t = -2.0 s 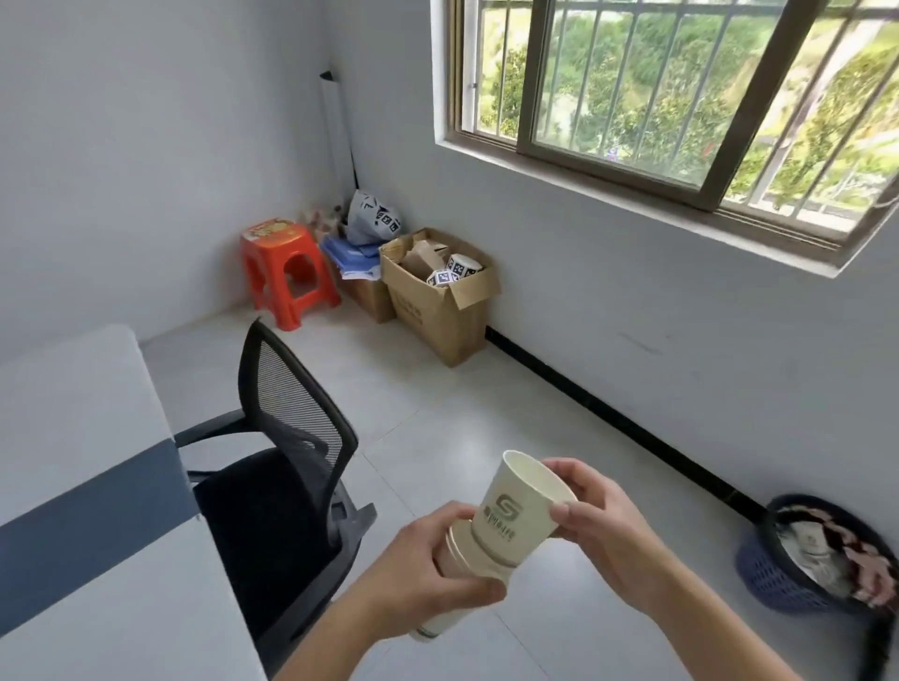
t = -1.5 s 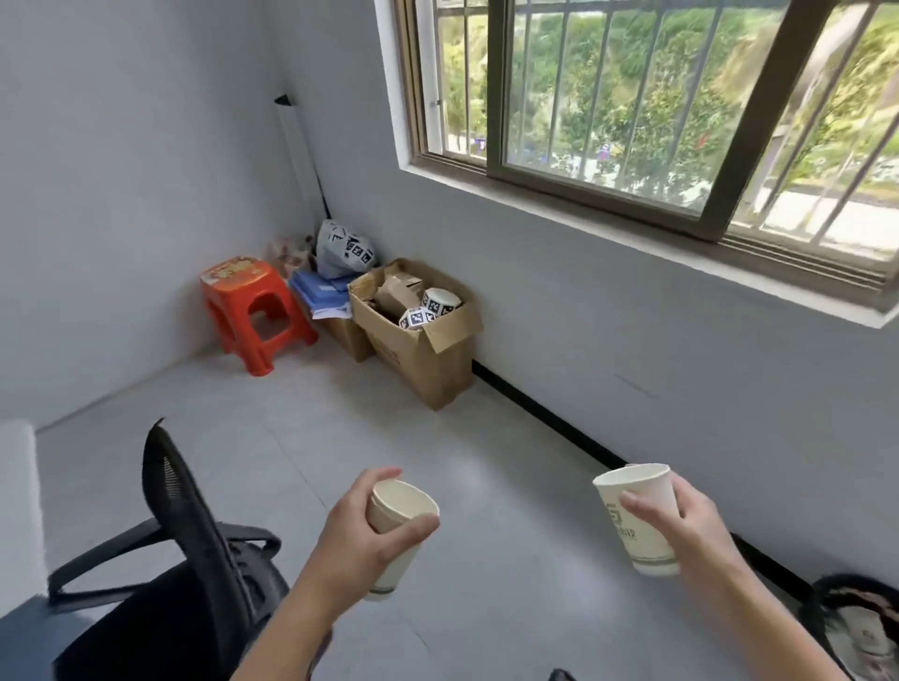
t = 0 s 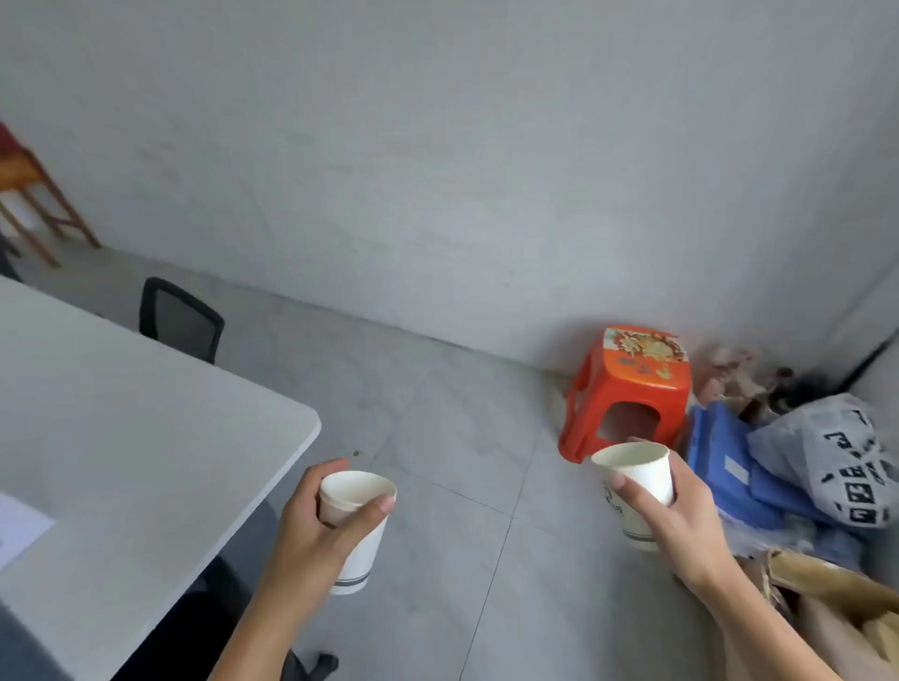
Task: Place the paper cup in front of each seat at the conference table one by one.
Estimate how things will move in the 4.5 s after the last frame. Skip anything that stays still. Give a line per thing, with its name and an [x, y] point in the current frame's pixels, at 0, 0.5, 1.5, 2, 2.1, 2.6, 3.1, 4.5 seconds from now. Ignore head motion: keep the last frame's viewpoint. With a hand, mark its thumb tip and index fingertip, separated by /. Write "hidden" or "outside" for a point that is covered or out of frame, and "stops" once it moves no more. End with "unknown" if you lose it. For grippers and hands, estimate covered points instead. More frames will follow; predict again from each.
white paper cup with logo: [636, 491] [406, 338] [129, 344] [35, 444] [43, 450] stops
white paper cup with logo: hidden hidden hidden hidden hidden hidden [137, 269] [247, 135]
white paper cup with logo: [354, 529] [209, 440] [56, 455] outside outside outside [146, 312] [196, 184]
left hand: [391, 510]/[359, 462] [232, 402]/[196, 401] [47, 429]/[1, 459] outside outside [23, 451]/outside [185, 305]/[139, 300] [204, 169]/[183, 180]
right hand: [613, 478]/[618, 460] [384, 333]/[392, 318] [107, 339]/[116, 349] [33, 457]/[26, 438] [43, 465]/[35, 444] [73, 414]/[58, 408] [166, 306]/[171, 307] [253, 149]/[259, 164]

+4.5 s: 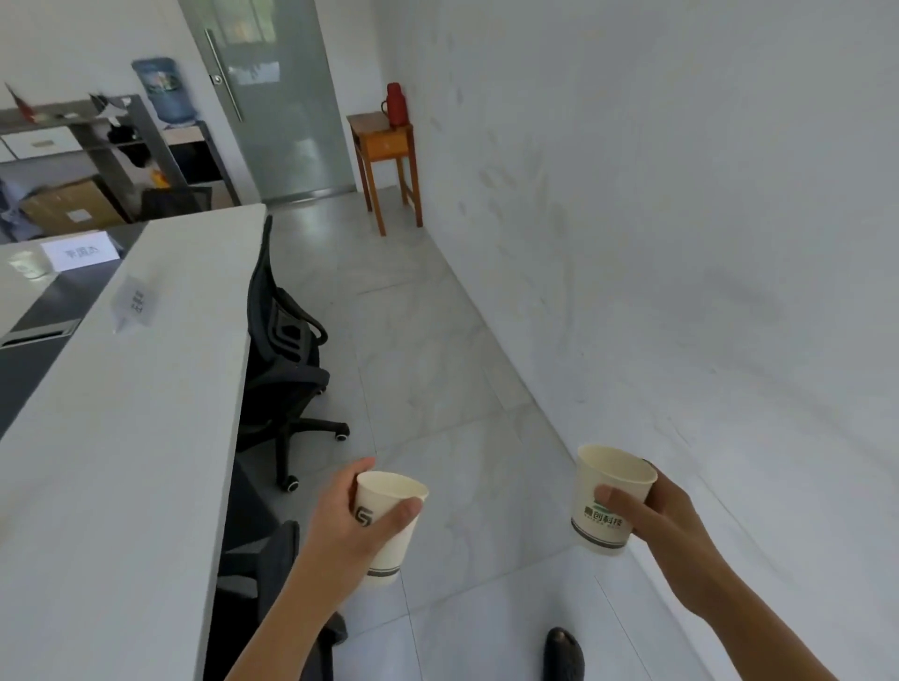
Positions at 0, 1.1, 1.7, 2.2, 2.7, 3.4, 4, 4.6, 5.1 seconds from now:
white paper cup with logo: [610, 497] [314, 258] [159, 271] outside outside outside stops
white paper cup with logo: [385, 525] [180, 314] [111, 332] outside outside outside [136, 281] [305, 189] [369, 169]
left hand: [423, 504]/[382, 454] [186, 285]/[149, 308] [103, 306]/[60, 350] outside outside outside [159, 291]/[126, 283] [245, 219]/[242, 217] [282, 180]/[283, 180]
right hand: [603, 505]/[594, 463] [301, 257]/[304, 255] [154, 269]/[145, 276] outside outside outside [143, 260]/[137, 277] [297, 189]/[302, 183] [362, 170]/[369, 162]

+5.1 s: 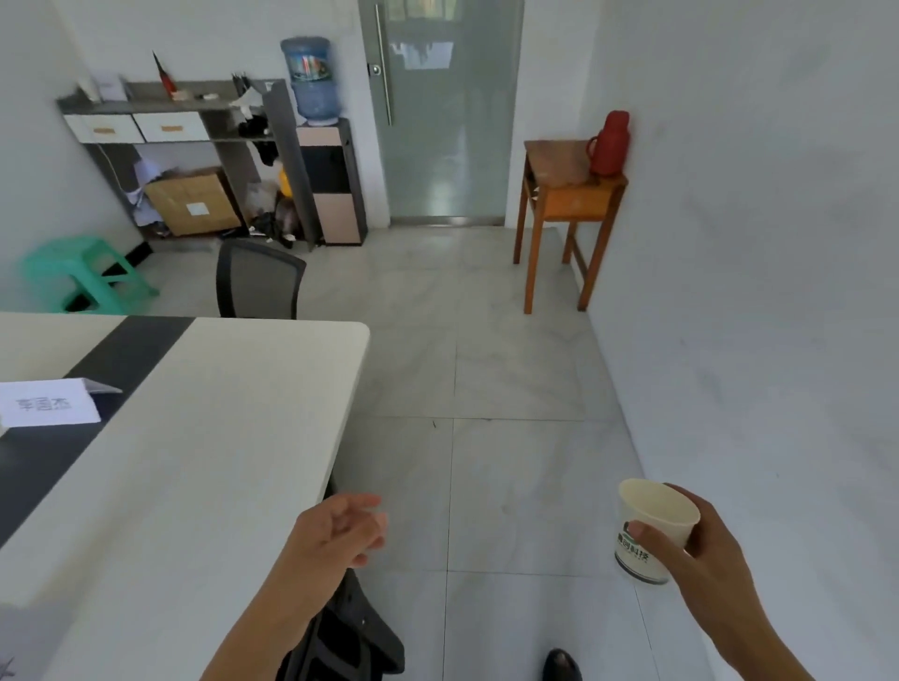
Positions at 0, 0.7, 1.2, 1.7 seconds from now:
white paper cup with logo: [653, 531] [465, 294] [302, 272] [147, 350]
left hand: [378, 520]/[383, 506] [321, 364]/[320, 358] [187, 362]/[182, 359] [186, 445]/[173, 452]
right hand: [630, 527]/[652, 486] [454, 300]/[457, 277] [299, 283]/[289, 266] [146, 353]/[124, 356]

